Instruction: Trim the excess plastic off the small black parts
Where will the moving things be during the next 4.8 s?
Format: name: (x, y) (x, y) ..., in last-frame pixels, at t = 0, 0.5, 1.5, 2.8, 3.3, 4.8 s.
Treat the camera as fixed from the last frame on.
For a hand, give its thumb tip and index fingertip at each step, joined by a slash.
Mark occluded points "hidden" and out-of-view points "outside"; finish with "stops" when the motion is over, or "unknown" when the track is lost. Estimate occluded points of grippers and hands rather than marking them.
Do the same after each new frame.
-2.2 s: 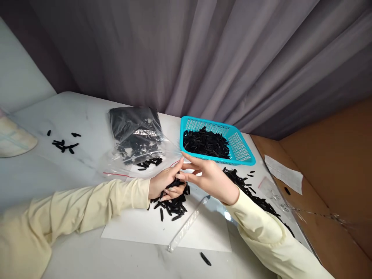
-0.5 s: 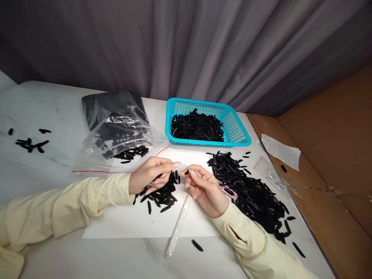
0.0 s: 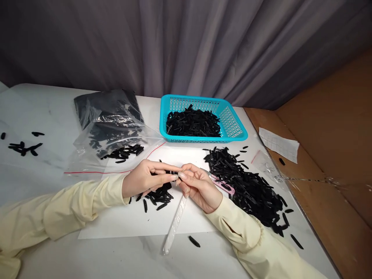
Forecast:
small black plastic part: hidden hidden hidden hidden (171, 166) (178, 171)
left hand: (174, 176)/(180, 172) (172, 173)/(179, 168) (171, 174)/(178, 166) (164, 147)/(178, 153) (169, 157)/(180, 154) (172, 172)/(181, 165)
right hand: (181, 174)/(183, 172) (185, 169)/(179, 172) (184, 172)/(181, 170) (170, 158)/(164, 149) (176, 167)/(173, 170) (183, 170)/(182, 179)

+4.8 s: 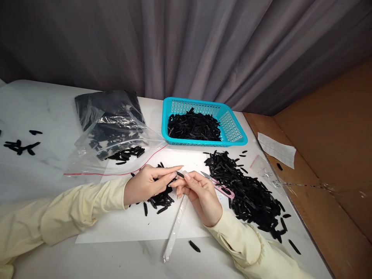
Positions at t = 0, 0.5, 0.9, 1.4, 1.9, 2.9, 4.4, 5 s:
right hand: (186, 174)/(184, 182) (186, 174)/(182, 180) (186, 174)/(182, 179) (186, 173)/(183, 181) (186, 175)/(184, 176) (145, 189)/(147, 184) (183, 167)/(180, 165) (181, 169)/(178, 170)

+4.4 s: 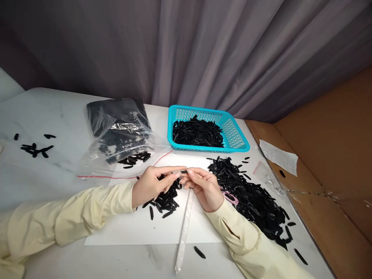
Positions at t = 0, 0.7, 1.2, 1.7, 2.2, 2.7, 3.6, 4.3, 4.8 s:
left hand: (179, 173)/(184, 167) (182, 177)/(186, 168) (182, 177)/(184, 171) (181, 176)/(184, 170) (180, 174)/(185, 170) (180, 175)/(185, 169) (180, 178)/(184, 171) (176, 164)/(183, 163) (173, 160)/(181, 159)
right hand: (189, 172)/(186, 170) (187, 174)/(184, 175) (192, 167)/(179, 177) (190, 171)/(178, 176) (191, 174)/(180, 173) (191, 175)/(181, 173) (194, 176)/(181, 175) (211, 145)/(200, 145) (173, 179)/(166, 175)

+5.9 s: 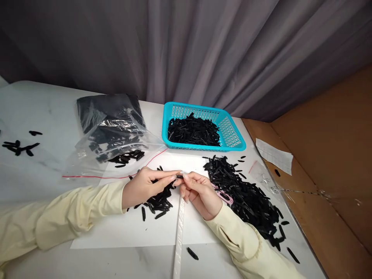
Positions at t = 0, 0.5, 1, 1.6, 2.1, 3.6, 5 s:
left hand: (172, 179)/(180, 172) (172, 177)/(180, 176) (173, 177)/(181, 178) (173, 179)/(179, 188) (173, 178)/(161, 194) (166, 157)/(171, 175) (174, 178)/(180, 185)
right hand: (183, 176)/(181, 182) (184, 173)/(183, 181) (183, 177)/(178, 177) (184, 179)/(181, 177) (185, 175)/(185, 180) (173, 160)/(170, 158) (184, 174)/(180, 186)

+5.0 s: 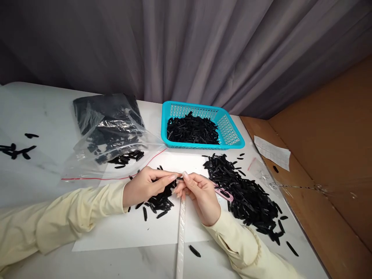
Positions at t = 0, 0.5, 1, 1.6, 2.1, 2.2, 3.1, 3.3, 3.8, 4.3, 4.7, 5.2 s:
small black plastic part: (180, 178) (180, 178) (179, 179) (179, 178) (199, 140) hidden hidden hidden hidden hidden hidden hidden
left hand: (174, 177)/(181, 185) (174, 177)/(180, 185) (173, 178)/(182, 175) (172, 179)/(182, 173) (166, 160)/(179, 161) (164, 156)/(179, 161) (175, 177)/(183, 170) (173, 179)/(182, 171) (174, 179)/(180, 168) (175, 178)/(181, 168) (175, 179)/(182, 173) (173, 181)/(181, 176)
right hand: (184, 173)/(181, 185) (184, 174)/(179, 182) (185, 175)/(180, 181) (184, 176)/(181, 180) (199, 147)/(203, 139) (189, 146)/(188, 138) (182, 172)/(184, 175) (181, 177)/(182, 176) (180, 180)/(181, 175) (181, 176)/(181, 178) (182, 174)/(181, 178) (181, 171)/(173, 186)

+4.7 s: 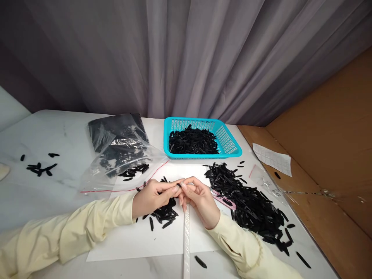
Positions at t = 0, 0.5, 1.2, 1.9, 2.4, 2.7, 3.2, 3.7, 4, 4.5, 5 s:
left hand: (178, 189)/(185, 183) (176, 190)/(184, 186) (175, 184)/(180, 192) (175, 183)/(181, 188) (178, 184)/(184, 187) (170, 171)/(182, 178) (165, 163)/(176, 188) (166, 163)/(159, 189) (177, 179)/(179, 189) (177, 194)/(186, 191) (177, 195)/(185, 188)
right hand: (183, 183)/(183, 187) (182, 181)/(176, 195) (182, 183)/(182, 193) (183, 187)/(181, 191) (184, 189)/(180, 190) (187, 182)/(185, 180) (167, 174)/(165, 172) (160, 189)/(153, 196) (179, 187)/(181, 191) (187, 194)/(186, 194) (190, 192)/(189, 191)

